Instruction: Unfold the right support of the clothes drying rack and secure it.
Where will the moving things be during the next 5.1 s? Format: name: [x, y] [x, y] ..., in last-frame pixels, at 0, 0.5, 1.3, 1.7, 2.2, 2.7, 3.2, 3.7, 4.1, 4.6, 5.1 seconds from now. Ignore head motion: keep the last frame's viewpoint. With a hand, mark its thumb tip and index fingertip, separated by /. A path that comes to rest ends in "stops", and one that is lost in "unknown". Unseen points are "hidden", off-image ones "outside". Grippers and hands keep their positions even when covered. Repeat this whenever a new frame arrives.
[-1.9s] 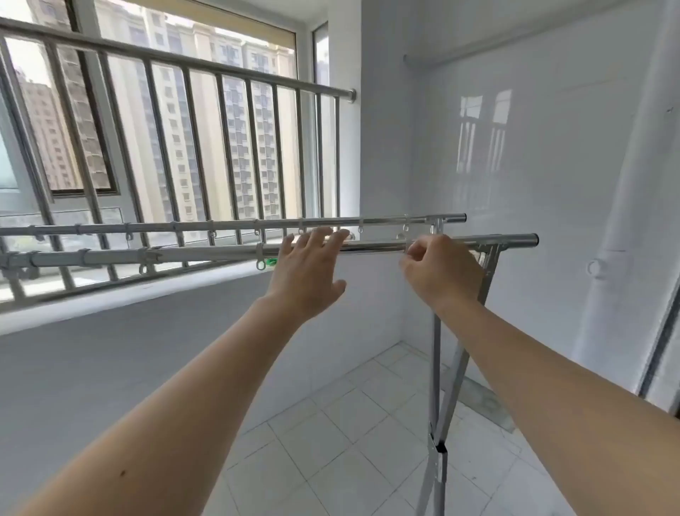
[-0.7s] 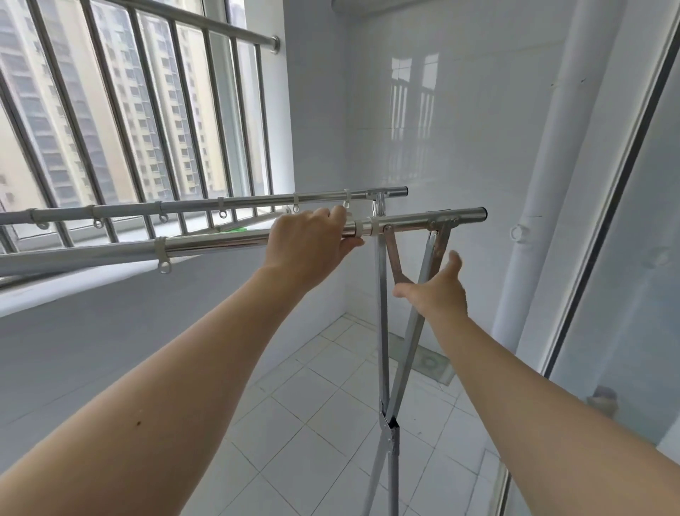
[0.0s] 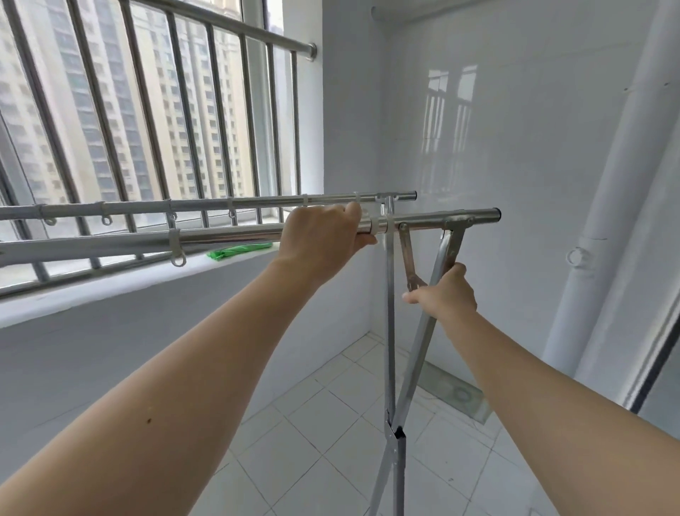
metal folding clothes drying rack: [244, 234] [250, 217] [250, 204] [250, 198] [253, 190] [270, 186] [291, 183] [293, 183] [291, 182] [288, 186] [104, 215]
left hand: [375, 234]/[344, 218] [350, 213]/[325, 203] [332, 197]/[313, 190] [323, 192]/[306, 185] [317, 184]/[303, 179] [329, 179]/[317, 174] [340, 177]/[330, 173] [343, 178]/[335, 169] [340, 176]/[335, 169] [344, 178]/[338, 170] [328, 174]/[314, 165]
right hand: [405, 295]/[447, 272] [380, 281]/[406, 257] [362, 241]/[364, 238] [351, 231]/[354, 228] [342, 219]/[345, 214] [348, 210]/[351, 205] [355, 205]/[357, 200] [348, 227]/[351, 226] [351, 227]/[353, 227] [351, 226]/[355, 226] [333, 221]/[337, 224]

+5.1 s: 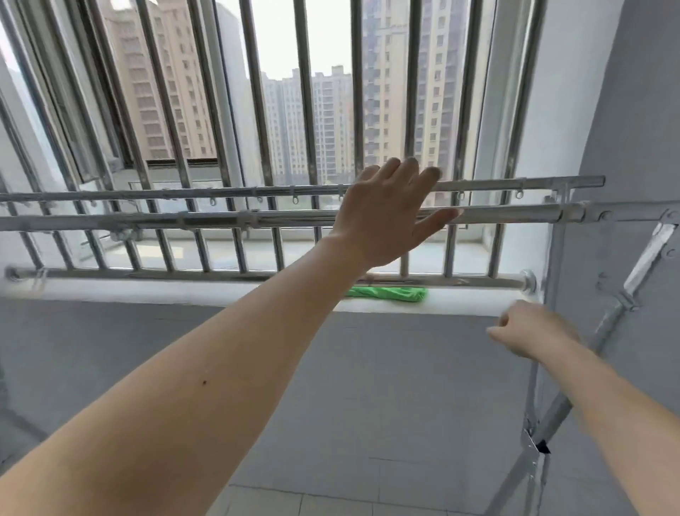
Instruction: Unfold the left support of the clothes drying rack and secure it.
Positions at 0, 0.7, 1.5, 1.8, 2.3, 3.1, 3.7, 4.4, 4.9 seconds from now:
metal folding clothes drying rack: [297, 218] [297, 218] [297, 218] outside outside outside outside outside outside
left hand: [452, 208]/[427, 176] outside outside outside outside outside outside outside outside
right hand: [500, 328]/[509, 341] outside outside outside outside outside outside outside outside

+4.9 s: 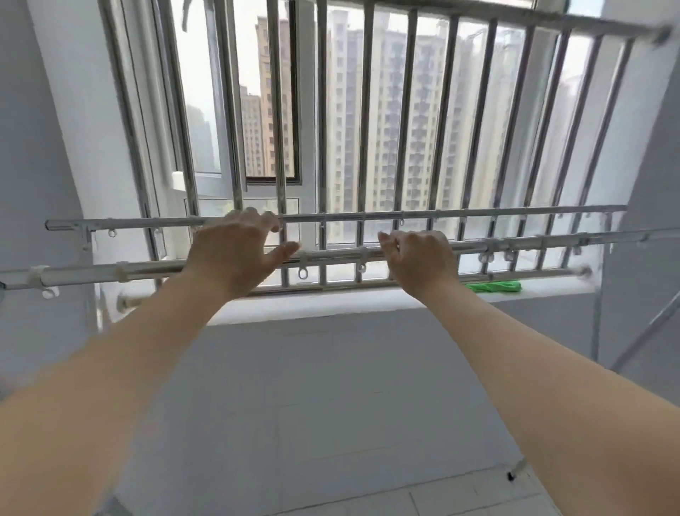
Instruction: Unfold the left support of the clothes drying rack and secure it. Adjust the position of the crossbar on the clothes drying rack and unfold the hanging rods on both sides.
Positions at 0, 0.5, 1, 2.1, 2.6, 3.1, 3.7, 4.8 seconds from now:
metal folding clothes drying rack: [356, 255] [467, 247] [476, 249] [417, 282] [425, 283] [431, 298] [434, 311] [342, 317]
left hand: [298, 240]/[275, 229] [444, 255]/[414, 245] [453, 250]/[413, 253] [375, 263]/[352, 299] [375, 264]/[361, 298] [376, 281]/[355, 319] [374, 295]/[351, 335] [286, 283]/[258, 287]
right hand: [384, 228]/[387, 244] [510, 261]/[498, 230] [520, 252]/[522, 247] [507, 256]/[498, 279] [514, 255]/[510, 278] [533, 266]/[530, 286] [540, 281]/[538, 301] [383, 270]/[376, 276]

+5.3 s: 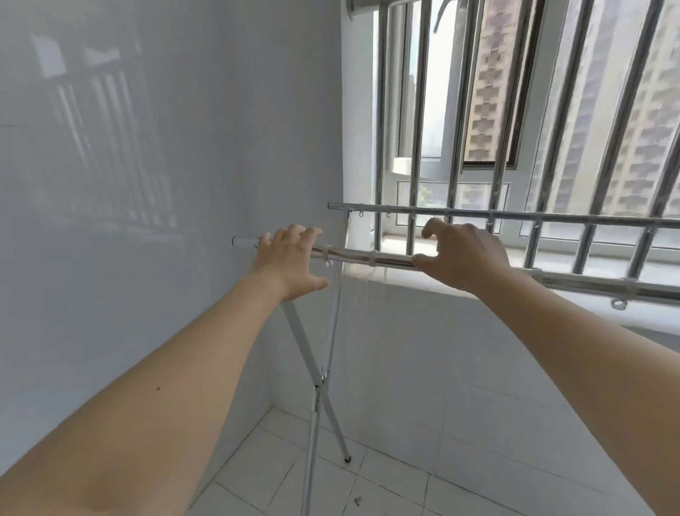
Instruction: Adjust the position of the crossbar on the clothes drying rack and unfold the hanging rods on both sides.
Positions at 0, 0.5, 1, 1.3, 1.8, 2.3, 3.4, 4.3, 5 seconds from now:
metal folding clothes drying rack: [404, 261] [401, 258] [401, 251] [407, 244] [422, 242] [501, 262] outside outside outside
left hand: [330, 279]/[318, 230] [287, 248]/[305, 240] [288, 233]/[307, 233] [301, 228]/[316, 227] [305, 227]/[318, 225] [342, 225]/[360, 206] outside outside outside
right hand: [413, 250]/[423, 233] [358, 256]/[387, 265] [352, 244]/[380, 254] [361, 237]/[387, 245] [365, 232]/[392, 239] [438, 243]/[451, 236] unknown

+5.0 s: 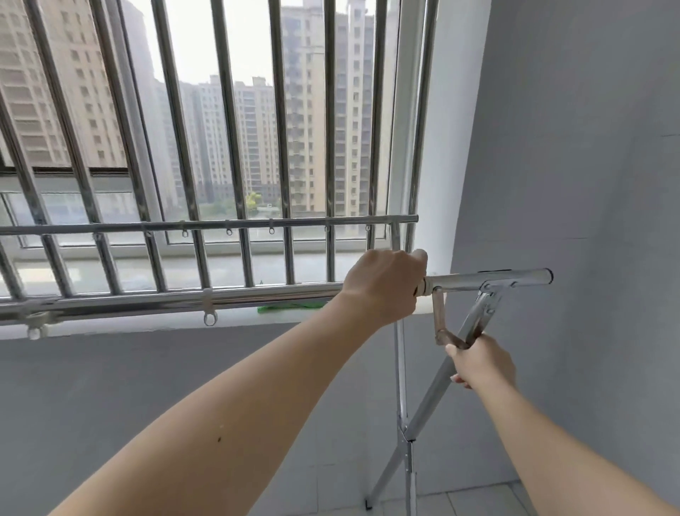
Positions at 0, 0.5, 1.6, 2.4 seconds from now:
metal folding clothes drying rack: [276, 295] [309, 286] [40, 322] outside
left hand: [399, 271]/[410, 267] [432, 262]/[447, 253] outside outside
right hand: [450, 345]/[460, 351] [475, 333]/[486, 339] [47, 372]/[81, 350] outside/[40, 308]

